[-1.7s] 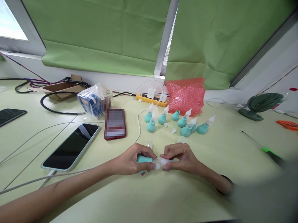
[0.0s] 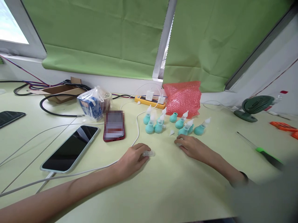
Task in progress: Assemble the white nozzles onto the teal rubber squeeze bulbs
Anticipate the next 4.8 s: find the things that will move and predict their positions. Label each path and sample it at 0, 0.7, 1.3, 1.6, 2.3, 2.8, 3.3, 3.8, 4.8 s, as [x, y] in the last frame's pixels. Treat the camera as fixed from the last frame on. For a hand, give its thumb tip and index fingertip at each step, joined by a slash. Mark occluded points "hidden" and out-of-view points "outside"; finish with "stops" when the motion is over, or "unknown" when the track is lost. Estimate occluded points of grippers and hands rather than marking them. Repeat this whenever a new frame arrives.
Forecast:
clear plastic nozzle body: [149, 154] [155, 155] [151, 157] [151, 154] stops
small white valve insert: [164, 126] [164, 126] [159, 138] [156, 144] [154, 151] hidden hidden hidden hidden

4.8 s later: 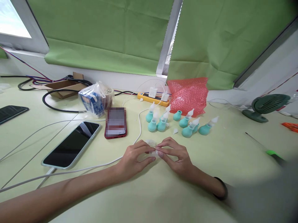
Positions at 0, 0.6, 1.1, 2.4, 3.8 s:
clear plastic nozzle body: [154, 153] [154, 153] [153, 152] [158, 158] [160, 153]
left hand: [155, 157]/[156, 151] [154, 157]/[156, 150] [155, 157]/[156, 150] [154, 161]/[161, 157] [152, 155]/[155, 144]
right hand: [161, 154]/[155, 151] [161, 156]/[155, 150] [159, 156]/[155, 148] [157, 159]/[154, 158] [159, 155]/[157, 154]

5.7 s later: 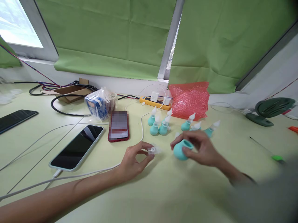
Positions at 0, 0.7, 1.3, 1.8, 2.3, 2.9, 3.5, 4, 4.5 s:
teal squeeze bulb: hidden [169, 161] [170, 164] [146, 159] [146, 161] [148, 164] [151, 164] [182, 114] [179, 119]
white nozzle tip: [177, 134] [177, 134] [177, 134] [173, 140] [169, 146] [163, 157] [165, 155] [186, 104] [183, 110]
clear plastic nozzle body: [154, 151] [157, 155] [161, 162] [151, 142] [157, 156] [157, 159] [160, 158] [185, 107] [182, 114]
left hand: [152, 155]/[153, 150] [157, 158]/[159, 156] [157, 167]/[167, 161] [153, 145]/[155, 145] [160, 162]/[160, 160] [159, 166]/[162, 161] [157, 167]/[161, 151] [152, 161]/[161, 156] [150, 160]/[160, 155]

